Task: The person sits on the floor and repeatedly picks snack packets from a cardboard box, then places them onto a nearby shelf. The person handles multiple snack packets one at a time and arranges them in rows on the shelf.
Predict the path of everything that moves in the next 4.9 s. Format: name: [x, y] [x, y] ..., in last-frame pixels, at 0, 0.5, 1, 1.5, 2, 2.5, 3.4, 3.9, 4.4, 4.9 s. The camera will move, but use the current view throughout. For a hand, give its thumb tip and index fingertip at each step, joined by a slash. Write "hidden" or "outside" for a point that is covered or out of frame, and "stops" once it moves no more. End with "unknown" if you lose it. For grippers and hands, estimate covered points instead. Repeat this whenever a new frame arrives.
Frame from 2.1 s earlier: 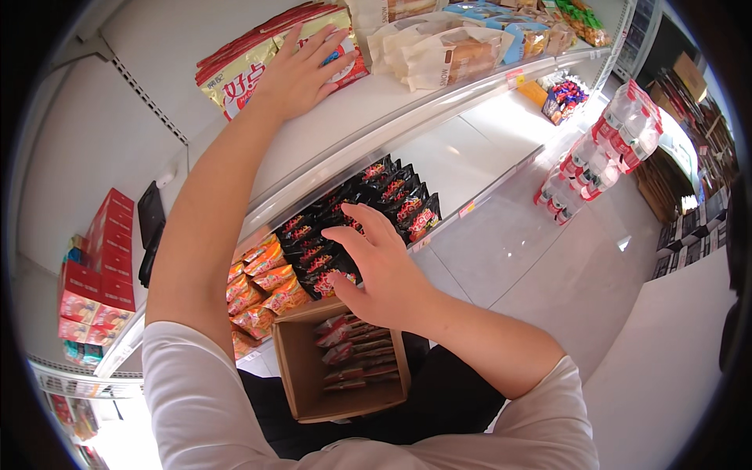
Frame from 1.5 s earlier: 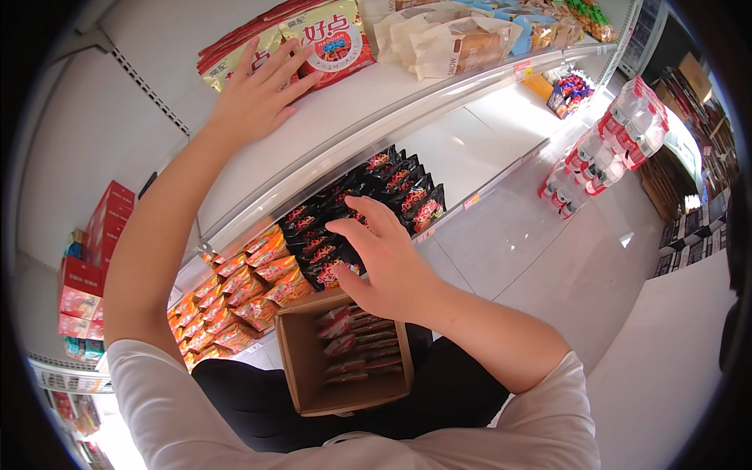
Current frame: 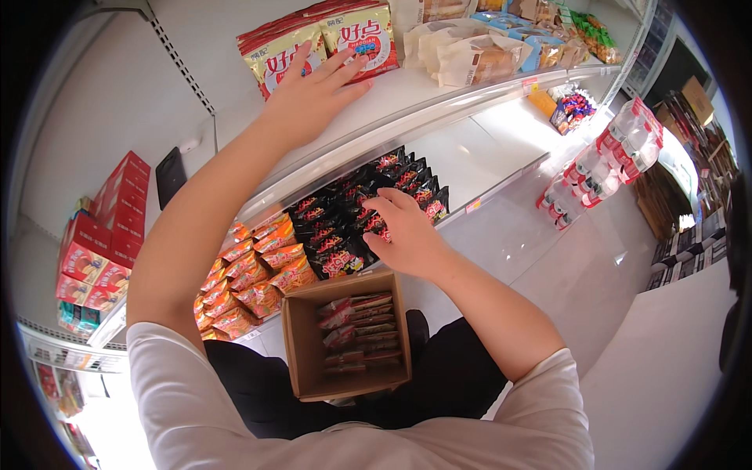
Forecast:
red and gold snack packet: hidden hidden hidden hidden [324, 370] [315, 314] [342, 203] [389, 46] [398, 42] [391, 42]
left hand: [334, 97]/[364, 81] [311, 327]/[311, 322] [301, 315]/[291, 312] [289, 310]/[287, 304] [297, 339]/[311, 317] [305, 331]/[318, 309] [272, 268]/[258, 232] [267, 237]/[255, 195] stops
right hand: [369, 237]/[369, 205] [370, 266]/[367, 255] [358, 367]/[356, 359] [366, 354]/[360, 352] [338, 357]/[337, 355] [338, 279]/[340, 281] [388, 178]/[379, 164] [407, 20]/[406, 15] [389, 58]/[413, 36] [390, 65]/[411, 43]

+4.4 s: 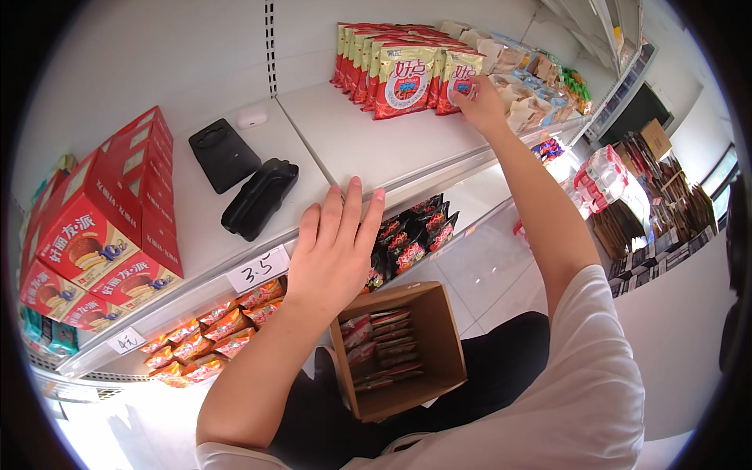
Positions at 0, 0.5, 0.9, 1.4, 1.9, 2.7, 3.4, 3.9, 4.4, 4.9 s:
red and gold snack packet: hidden hidden hidden hidden hidden [384, 379] [440, 295] [459, 107] [440, 83] [437, 82]
left hand: [357, 239]/[374, 193] [353, 238]/[375, 192] [349, 234]/[371, 192] [399, 280]/[408, 262] [402, 307]/[405, 295] [399, 328]/[401, 310] [407, 321]/[411, 296] [453, 135]/[446, 117] [447, 103]/[423, 95] [444, 102]/[414, 97]
right hand: [452, 95]/[472, 81] [458, 102]/[474, 87] [419, 300]/[405, 289] [366, 376]/[360, 369] [363, 371]/[357, 367] [401, 372]/[396, 367] [442, 275]/[456, 269] [532, 197]/[549, 176] [490, 205]/[496, 190] [473, 217]/[473, 211]

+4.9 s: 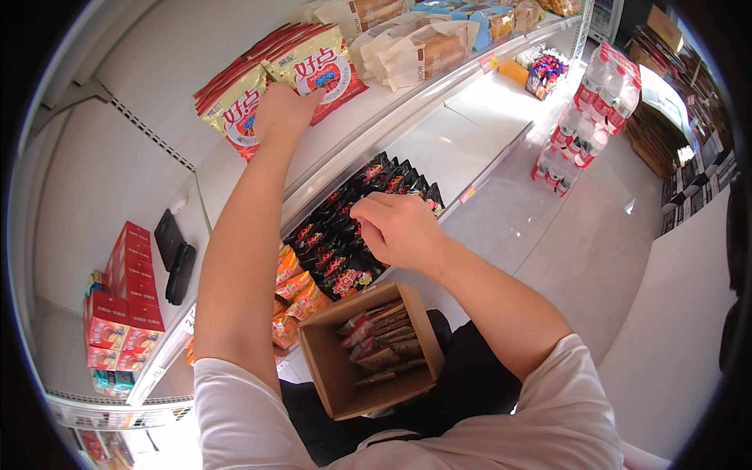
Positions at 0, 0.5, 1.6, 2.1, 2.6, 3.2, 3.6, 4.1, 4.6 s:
red and gold snack packet: hidden hidden [389, 375] [330, 280] [317, 195] [323, 78] [321, 77] [325, 115] [325, 115]
left hand: [324, 96]/[297, 107] [361, 276]/[341, 288] [365, 382]/[367, 378] [299, 282]/[297, 283] [296, 216]/[293, 197] [318, 91]/[303, 98] [314, 87]/[287, 96] [359, 185]/[347, 188] [381, 351]/[380, 346]
right hand: [368, 220]/[359, 217] [374, 216]/[367, 211] [362, 255]/[362, 254] [347, 298]/[333, 278] [342, 223]/[341, 207] [367, 205]/[366, 204] [362, 224]/[361, 221] [377, 218]/[375, 215] [388, 267]/[390, 255]

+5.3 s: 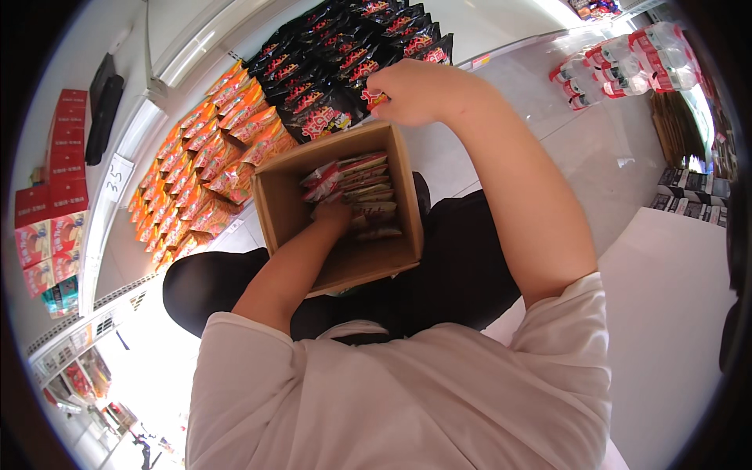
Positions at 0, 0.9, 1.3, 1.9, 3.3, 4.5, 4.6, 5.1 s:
red and gold snack packet: hidden [318, 72] [328, 41] hidden hidden outside stops
red and gold snack packet: hidden hidden hidden hidden hidden [337, 189] [311, 170] [291, 155]
left hand: [347, 219]/[346, 211] [265, 47]/[266, 50] [318, 51]/[315, 30] outside [371, 211]/[362, 201] [305, 204]/[306, 200] [286, 180]/[284, 176] [292, 185]/[289, 155]
right hand: [381, 113]/[381, 95] [333, 64]/[317, 46] outside outside outside/[396, 7] [325, 149]/[333, 138] [322, 164]/[330, 151] [310, 121]/[310, 114]

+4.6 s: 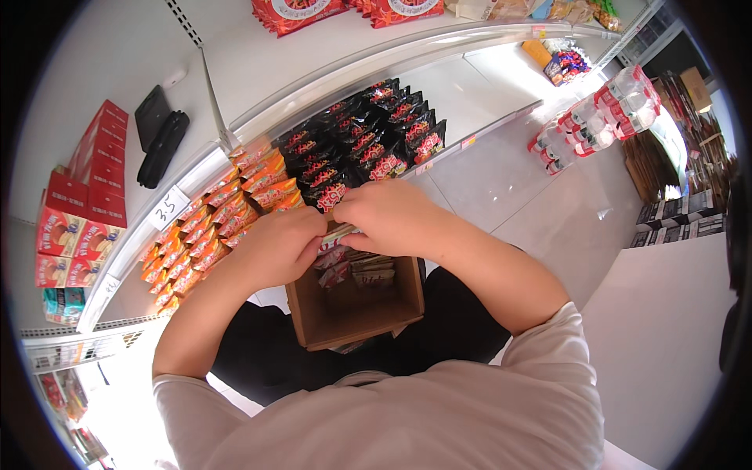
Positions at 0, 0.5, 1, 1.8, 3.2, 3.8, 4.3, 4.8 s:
red and gold snack packet: [338, 236] [312, 227] [252, 151] [278, 2] hidden hidden hidden hidden
red and gold snack packet: hidden hidden hidden hidden hidden hidden [354, 253] [328, 252]
left hand: [316, 243]/[315, 239] [326, 246]/[322, 222] [282, 200]/[267, 169] [258, 165]/[248, 123] [290, 204]/[292, 187] [305, 229]/[300, 223] [310, 236]/[307, 226] [317, 233]/[324, 232]
right hand: [348, 231]/[354, 221] [349, 196]/[349, 190] [358, 65]/[340, 59] outside [353, 260]/[356, 251] [377, 256]/[379, 255] [368, 249]/[368, 245] [335, 225]/[345, 222]

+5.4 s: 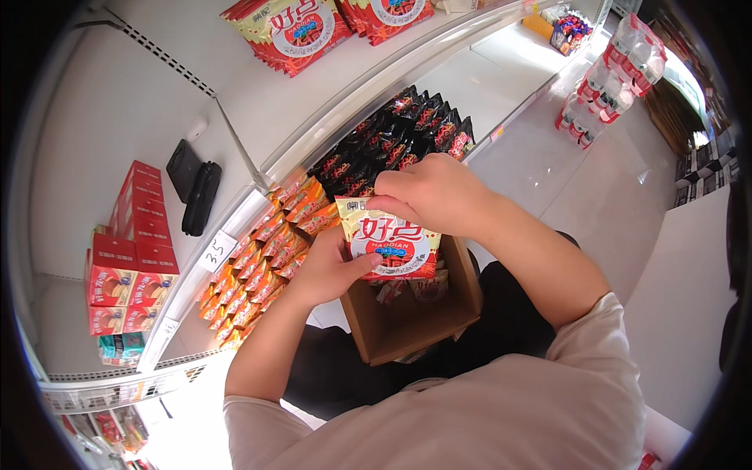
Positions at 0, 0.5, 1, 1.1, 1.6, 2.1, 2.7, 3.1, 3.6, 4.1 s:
red and gold snack packet: [391, 240] [323, 51] [304, 32] [302, 32] [313, 44] stops
red and gold snack packet: hidden hidden hidden hidden hidden hidden hidden [399, 244] [372, 245] [366, 261]
left hand: [379, 257]/[381, 234] [304, 90]/[294, 78] [298, 48]/[283, 57] [295, 50]/[279, 63] [279, 51]/[264, 71] [428, 272]/[425, 268] [416, 262]/[414, 263] [381, 234]/[374, 239] [339, 213]/[329, 221] [344, 215]/[341, 223]
right hand: [371, 208]/[396, 197] [462, 93]/[462, 74] [425, 131]/[418, 116] [423, 127]/[413, 117] [426, 127]/[421, 117] [416, 139]/[412, 135] [414, 151]/[415, 147] [425, 255]/[415, 228] [387, 244]/[387, 223] [383, 260]/[384, 237]

